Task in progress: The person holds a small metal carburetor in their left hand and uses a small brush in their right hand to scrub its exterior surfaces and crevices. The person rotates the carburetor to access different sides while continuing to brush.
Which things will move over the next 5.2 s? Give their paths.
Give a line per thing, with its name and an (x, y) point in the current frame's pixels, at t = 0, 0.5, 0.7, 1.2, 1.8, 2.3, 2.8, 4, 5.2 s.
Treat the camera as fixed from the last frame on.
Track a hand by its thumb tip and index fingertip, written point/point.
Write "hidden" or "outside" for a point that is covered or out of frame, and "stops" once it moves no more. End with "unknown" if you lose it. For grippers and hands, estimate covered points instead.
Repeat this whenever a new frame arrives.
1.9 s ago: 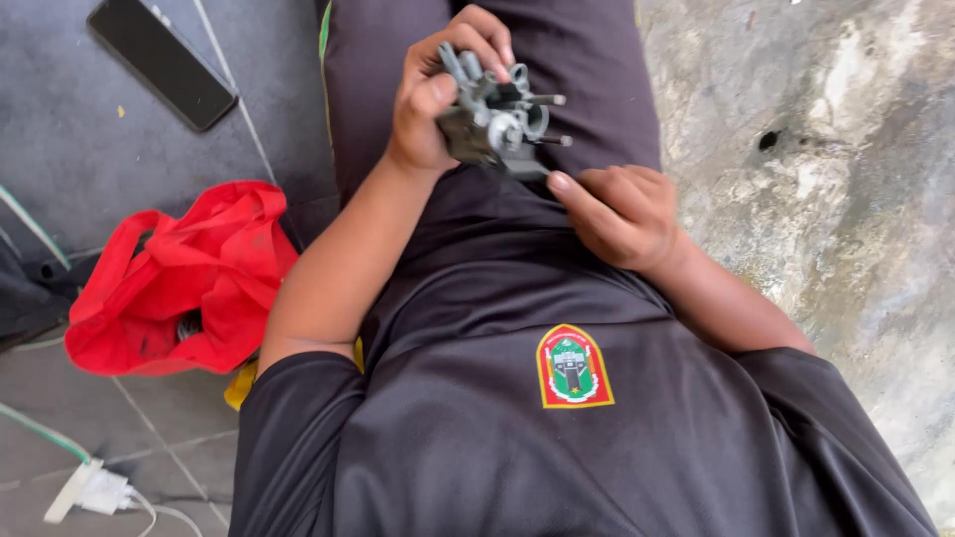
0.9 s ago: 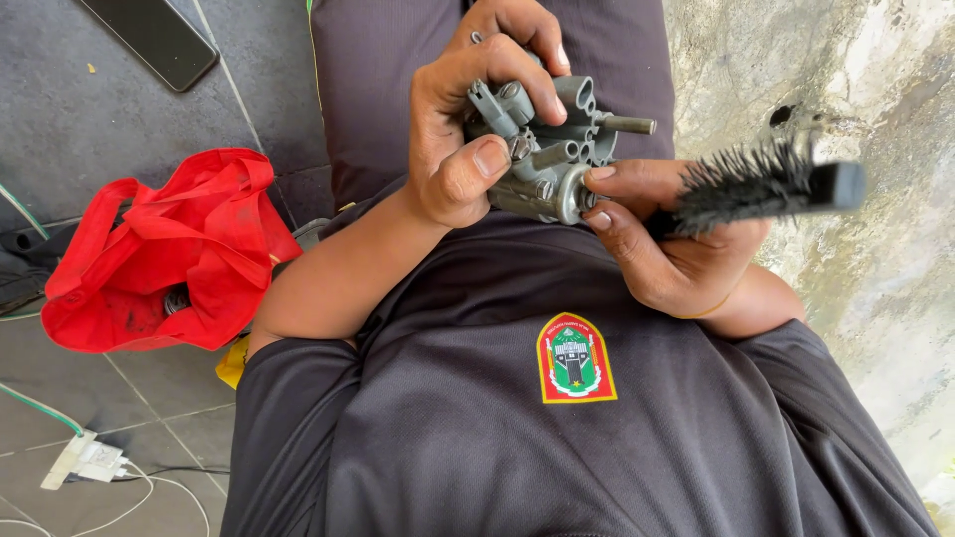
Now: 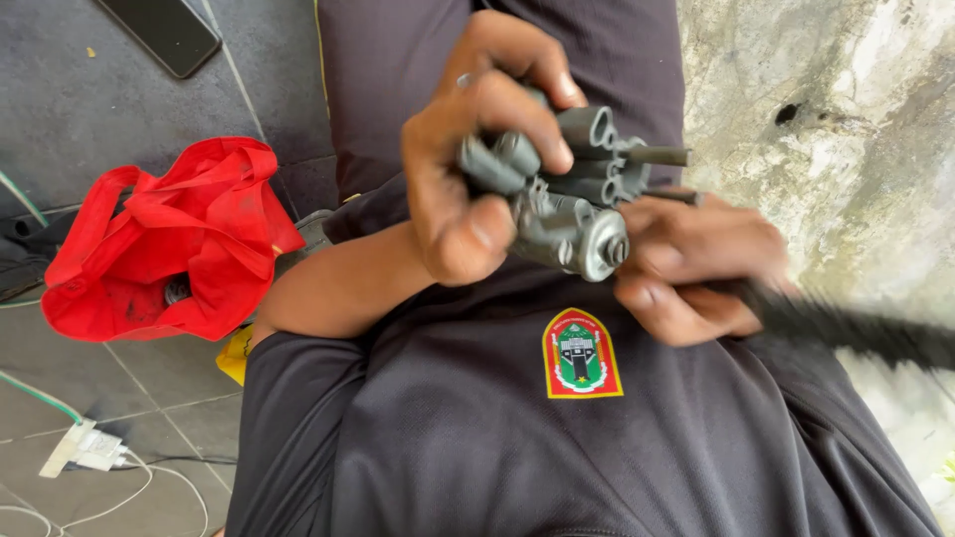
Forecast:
gray metal carburetor: (567, 194) (542, 191) (547, 195) (554, 138) (553, 54) (523, 42) (522, 39) (548, 47) (552, 43)
small black brush: (836, 324) (667, 369) (667, 379) (748, 183) (606, 30) (591, 81) (597, 92) (590, 58) (578, 101)
left hand: (496, 209)/(557, 162) (458, 154)/(535, 141) (468, 159)/(542, 150) (485, 70)/(535, 68) (543, 10)/(544, 7) outside/(495, 3) outside/(502, 2) (527, 2)/(539, 7) (549, 23)/outside
right hand: (631, 284)/(658, 261) (594, 254)/(627, 226) (595, 260)/(626, 233) (675, 221)/(731, 133) (618, 106)/(614, 55) (597, 109)/(590, 73) (606, 115)/(599, 79) (613, 120)/(598, 73) (628, 145)/(607, 107)

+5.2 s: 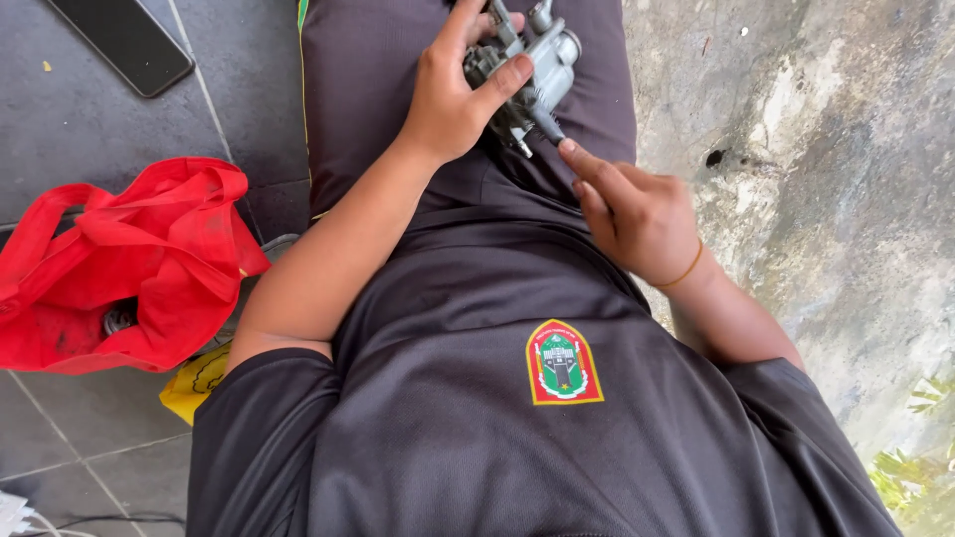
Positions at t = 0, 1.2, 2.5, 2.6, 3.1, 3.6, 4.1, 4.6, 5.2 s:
gray metal carburetor: (530, 78) (533, 90) (538, 73) (538, 71) (529, 96) (502, 69) (505, 75) (507, 78) (507, 67)
small black brush: (552, 130) (601, 112) (615, 92) (618, 117) (585, 118) (560, 108) (550, 83) (538, 50) (523, 90)
left hand: (528, 60)/outside (523, 81)/(513, 10) (526, 63)/outside (525, 59)/outside (541, 63)/(542, 15) (497, 5)/(502, 30) (493, 3)/(475, 50) (481, 1)/(463, 50) outside/(477, 32)
right hand: (598, 169)/(578, 136) (622, 154)/(610, 112) (640, 130)/(623, 93) (642, 147)/(625, 110) (613, 150)/(598, 114) (583, 151)/(568, 106) (573, 138)/(561, 90) (563, 120)/(550, 66) (551, 152)/(535, 109)

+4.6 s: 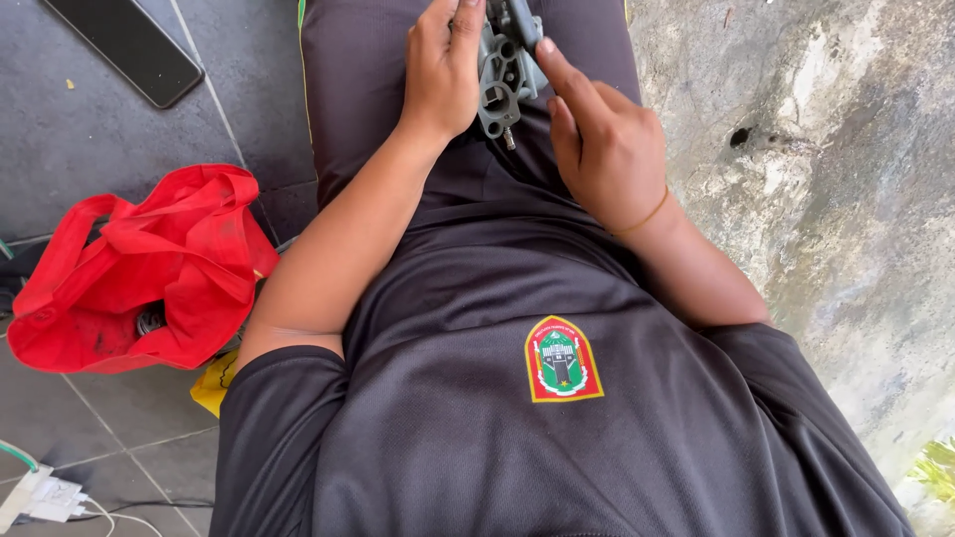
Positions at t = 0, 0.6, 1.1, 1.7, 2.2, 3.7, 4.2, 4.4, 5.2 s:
gray metal carburetor: (503, 72) (503, 60) (499, 53) (507, 58) (505, 52) (504, 53) (501, 58) (501, 55) (494, 59)
small black brush: (533, 40) (519, 82) (523, 61) (506, 116) (545, 54) (494, 125) (514, 121) (540, 73) (543, 44)
left hand: outside/(458, 44) outside/(471, 25) outside outside outside outside/(496, 4) outside outside outside
right hand: (563, 111)/(545, 57) (551, 144)/(532, 101) (570, 120)/(538, 79) (536, 110)/(532, 95) (558, 71)/(560, 66) (532, 105)/(526, 92) (545, 113)/(544, 104) (555, 91)/(555, 86) (562, 74)/(552, 57)

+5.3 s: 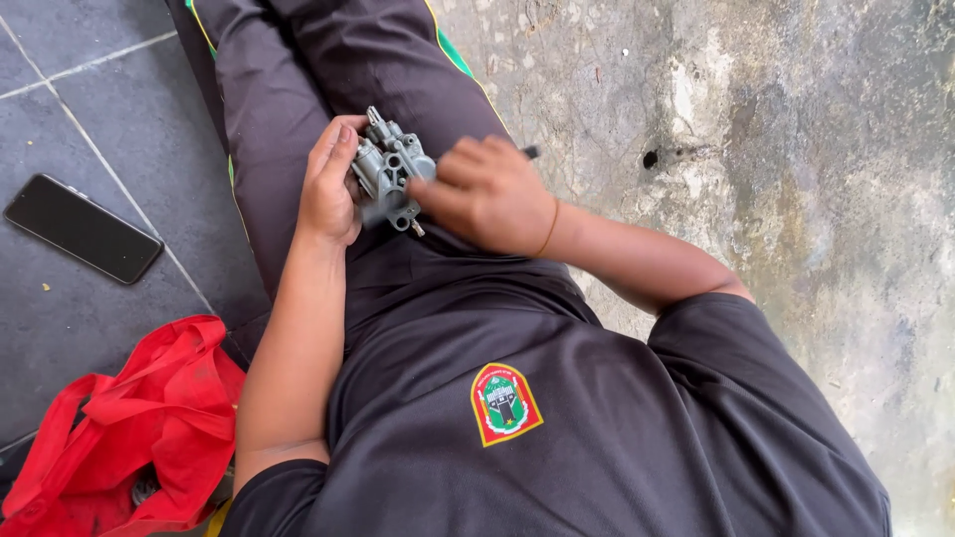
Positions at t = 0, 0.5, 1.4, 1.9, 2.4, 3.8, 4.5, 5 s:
small black brush: (391, 203) (399, 165) (387, 216) (390, 194) (410, 164) (404, 197) (419, 156) (413, 185)
right hand: (421, 195)/(413, 186) (416, 175)/(413, 168) (418, 198)/(416, 191) (418, 188)/(416, 182) (434, 179)/(429, 170) (429, 190)/(426, 182) (436, 165)/(435, 158) (431, 177)/(432, 170)

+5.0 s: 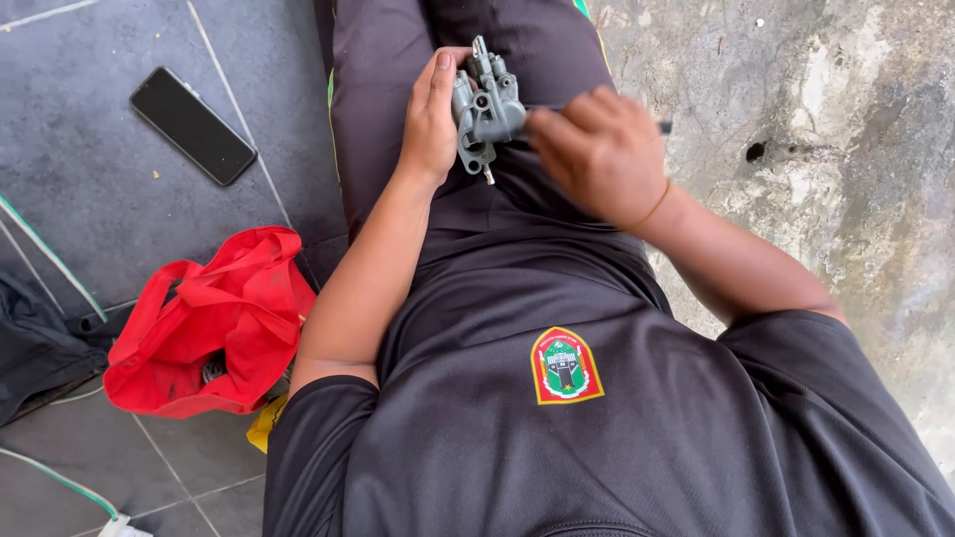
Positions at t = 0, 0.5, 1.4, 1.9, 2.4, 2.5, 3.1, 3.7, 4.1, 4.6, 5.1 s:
small black brush: (515, 128) (497, 169) (512, 114) (496, 152) (492, 153) (509, 120) (549, 96) (572, 69) (541, 93) (542, 91) (566, 79)
left hand: (444, 54)/(479, 66) (444, 54)/(481, 67) (443, 55)/(480, 63) (443, 53)/(481, 67) (444, 53)/(487, 63) (446, 54)/(490, 61) (439, 54)/(479, 61) (455, 62)/(474, 62) (486, 88)/(474, 70) (488, 85)/(475, 70) (483, 93)/(445, 48)
right hand: (535, 123)/(538, 115) (519, 156)/(521, 148) (531, 122)/(534, 116) (522, 138)/(532, 141) (517, 134)/(522, 134) (527, 112)/(534, 112) (563, 104)/(563, 99) (583, 80)/(582, 69) (570, 85)/(563, 72) (569, 86)/(563, 74) (566, 104)/(570, 82)

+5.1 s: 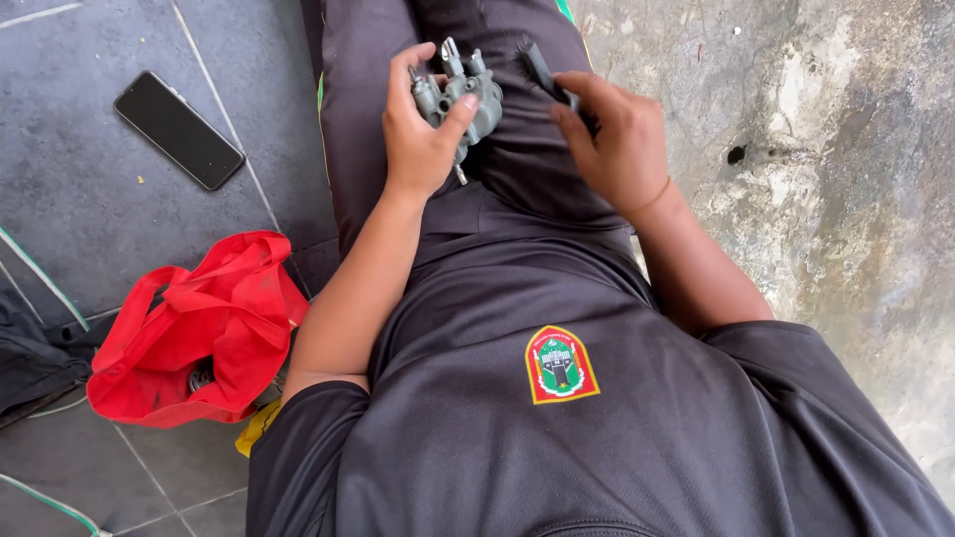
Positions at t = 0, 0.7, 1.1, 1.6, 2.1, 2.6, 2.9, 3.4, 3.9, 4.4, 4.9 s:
small black brush: (552, 87) (515, 107) (525, 82) (531, 88) (526, 76) (528, 75) (527, 78) (532, 80) (525, 88) (530, 90) (530, 77)
left hand: (471, 100)/(434, 57) (460, 94)/(448, 63) (466, 92)/(449, 66) (466, 94)/(452, 67) (466, 94)/(451, 67) (469, 91)/(453, 65) (467, 94)/(451, 69) (465, 90)/(450, 66) stops
right hand: (553, 111)/(556, 89) (536, 135)/(525, 103) (544, 112)/(533, 81) (545, 117)/(534, 87) (536, 103)/(526, 75) (539, 99)/(530, 71) (535, 106)/(525, 75) (535, 111)/(529, 79) (535, 118)/(527, 88) (540, 113)/(530, 89) (538, 102)/(529, 77)

